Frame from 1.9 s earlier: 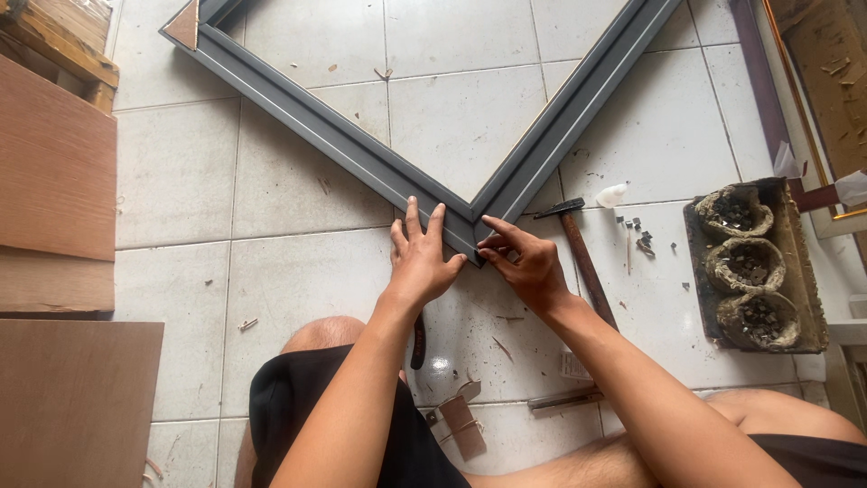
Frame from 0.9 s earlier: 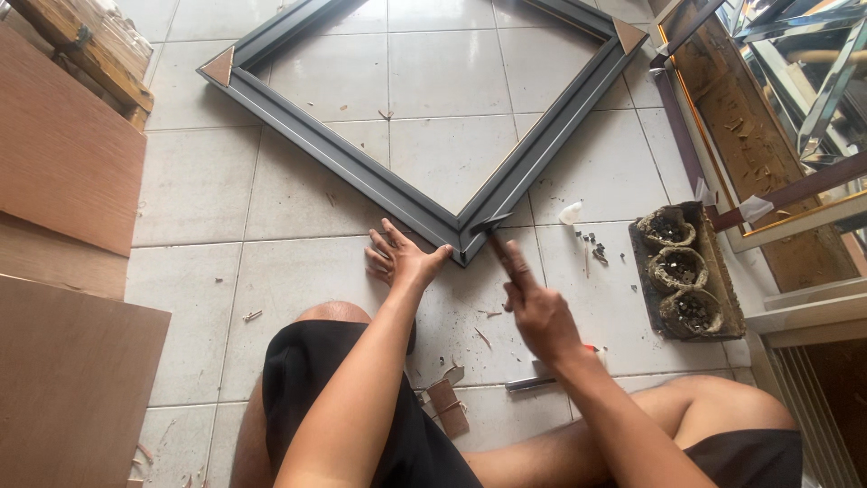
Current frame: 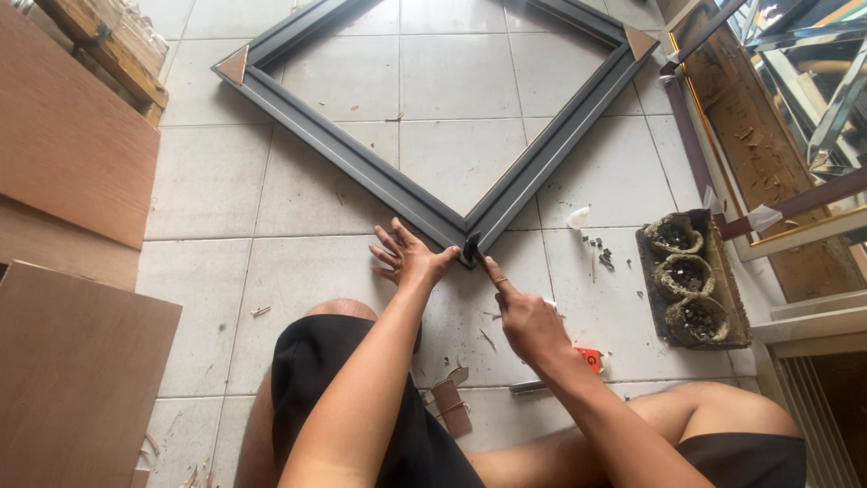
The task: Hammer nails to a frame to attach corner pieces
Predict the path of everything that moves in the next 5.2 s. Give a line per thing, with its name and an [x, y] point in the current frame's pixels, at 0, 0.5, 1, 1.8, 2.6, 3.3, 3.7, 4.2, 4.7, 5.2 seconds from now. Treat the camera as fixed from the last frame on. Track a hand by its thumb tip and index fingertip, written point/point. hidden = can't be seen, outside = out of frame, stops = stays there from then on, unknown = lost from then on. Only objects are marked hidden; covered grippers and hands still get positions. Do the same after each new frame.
hammer with wooden handle: [500, 285] [501, 287] [501, 285] [557, 270] stops
small dark nail: hidden hidden hidden hidden hidden [590, 231] [557, 227] [493, 235] [473, 246] [474, 250]
left hand: [459, 254]/[395, 222] [457, 253]/[394, 223] [458, 253]/[395, 224] [495, 249]/[478, 199] [470, 261]/[472, 229] [496, 270]/[508, 236] [459, 261]/[447, 226] [458, 253]/[430, 219] stops
right hand: [500, 295]/[486, 258] [497, 301]/[485, 262] [501, 298]/[487, 259] [553, 287]/[554, 259] [597, 248]/[597, 246] [590, 238]/[590, 240] [560, 238]/[557, 226] [494, 236]/[496, 238] [474, 248]/[473, 240] [479, 255]/[475, 248]

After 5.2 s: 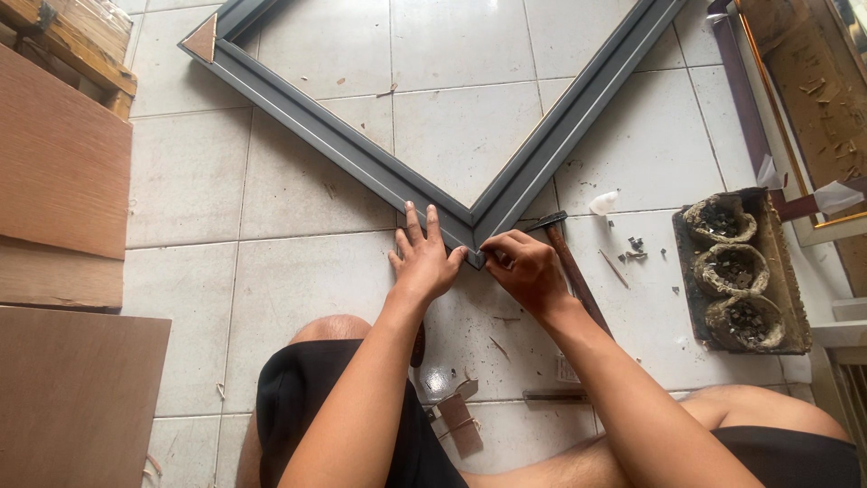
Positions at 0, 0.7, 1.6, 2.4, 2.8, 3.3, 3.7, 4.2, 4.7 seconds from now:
hammer with wooden handle: [572, 271] [572, 271] [577, 263] [515, 296] [520, 277] [511, 282] [509, 292] [521, 279] [570, 272]
left hand: [465, 252]/[430, 210] [466, 251]/[431, 210] [466, 254]/[399, 213] [467, 251]/[394, 223] [467, 251]/[395, 223] [467, 252]/[395, 223] [467, 251]/[394, 222] [467, 252]/[395, 223] [437, 306]/[409, 262]
right hand: [487, 254]/[483, 246] [479, 256]/[479, 246] [565, 276]/[585, 271] [513, 295]/[501, 256] [513, 289]/[505, 239] [505, 294]/[490, 250] [504, 304]/[486, 261] [521, 292]/[503, 250] [540, 273]/[542, 248]

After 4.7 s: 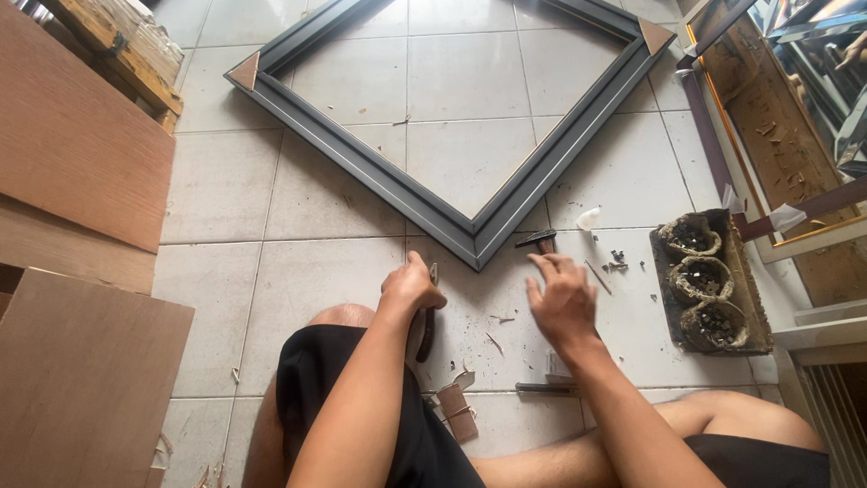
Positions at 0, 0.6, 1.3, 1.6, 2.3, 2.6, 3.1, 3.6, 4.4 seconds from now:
dark grey picture frame: [519, 192] [519, 192] [511, 195] [508, 200] [532, 161] stops
pliers with black and orange handles: [428, 309] [501, 251] [464, 160] [459, 165] [448, 174] [446, 175] [444, 178] [445, 185] [448, 184]
left hand: [438, 308]/[414, 269] [505, 270]/[487, 252] [448, 237]/[419, 237] [443, 235]/[420, 234] [447, 235]/[418, 230] [447, 236]/[419, 232] [438, 235]/[414, 228] stops
right hand: [531, 276]/[533, 255] [510, 255]/[500, 255] [471, 150]/[473, 150] [455, 172]/[453, 167] [463, 200]/[448, 205] [466, 201]/[446, 187] [471, 178]/[460, 164] [456, 191]/[463, 182] [463, 190]/[465, 186]

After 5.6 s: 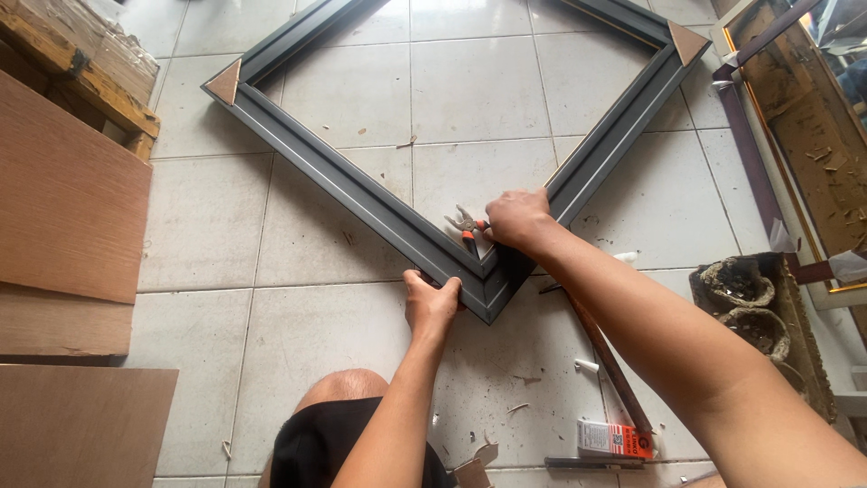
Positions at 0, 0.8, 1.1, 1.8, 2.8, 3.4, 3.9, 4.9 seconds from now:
pliers with black and orange handles: [471, 232] [475, 219] [465, 214] [475, 210] [467, 222] [468, 220] [468, 219] [459, 224]
right hand: [485, 230]/[495, 223] [490, 219]/[499, 213] [471, 213]/[491, 220] [487, 213]/[495, 210] [476, 219]/[485, 216] [495, 224]/[486, 216] [494, 221]/[489, 215] [479, 222]/[472, 218]

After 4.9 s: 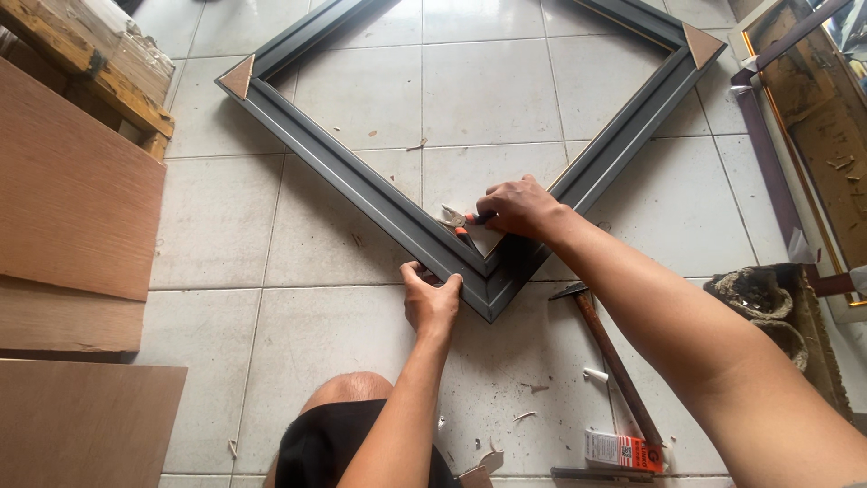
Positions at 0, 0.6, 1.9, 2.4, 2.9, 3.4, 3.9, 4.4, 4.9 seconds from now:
dark grey picture frame: [573, 191] [586, 186] [543, 235] stops
small dark nail: hidden hidden hidden hidden hidden [722, 306] [634, 305] [494, 258] [479, 255]
left hand: [454, 280]/[422, 266] [460, 278]/[419, 262] [606, 375]/[617, 315] [604, 376]/[615, 319] [613, 383]/[621, 330] [608, 379]/[623, 330] [601, 329]/[585, 304] [449, 281]/[463, 285] [457, 288]/[463, 298]
right hand: [488, 225]/[481, 221] [500, 218]/[499, 202] [666, 311]/[662, 302] [695, 289]/[692, 280] [676, 318]/[666, 310] [730, 315]/[730, 306] [642, 310]/[642, 304] [499, 265]/[494, 251] [494, 261]/[475, 252]

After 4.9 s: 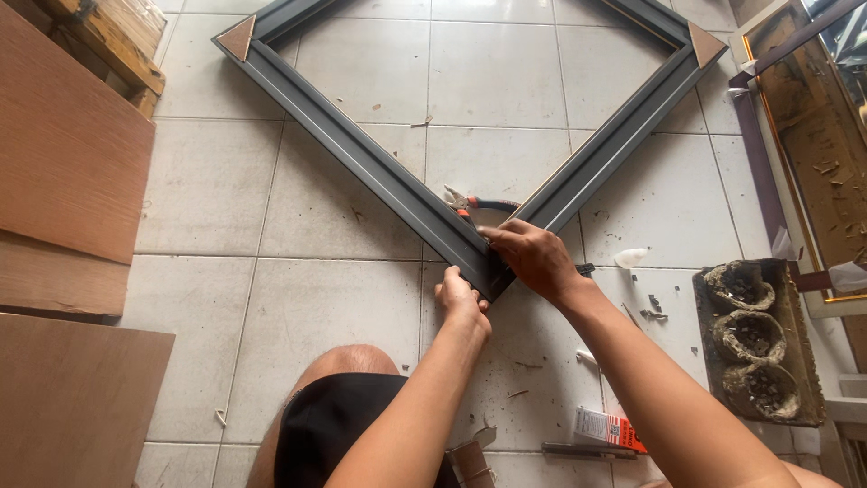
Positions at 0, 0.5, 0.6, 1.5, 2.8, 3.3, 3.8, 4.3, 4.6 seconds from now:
hammer with wooden handle: [587, 272] [587, 272] [583, 274] [542, 290] [534, 296] [534, 291] [538, 281] [540, 293] [551, 313]
left hand: [456, 268]/[461, 280] [458, 268]/[459, 279] [475, 267]/[460, 282] [493, 285]/[453, 289] [493, 285]/[453, 291] [496, 285]/[456, 291] [495, 285]/[456, 290] [494, 284]/[454, 289] [435, 243]/[455, 247]
right hand: [498, 242]/[480, 232] [506, 238]/[512, 198] [539, 246]/[542, 221] [544, 310]/[532, 266] [536, 312]/[520, 271] [538, 304]/[528, 264] [542, 300]/[527, 258] [543, 313]/[530, 270] [557, 310]/[564, 360]

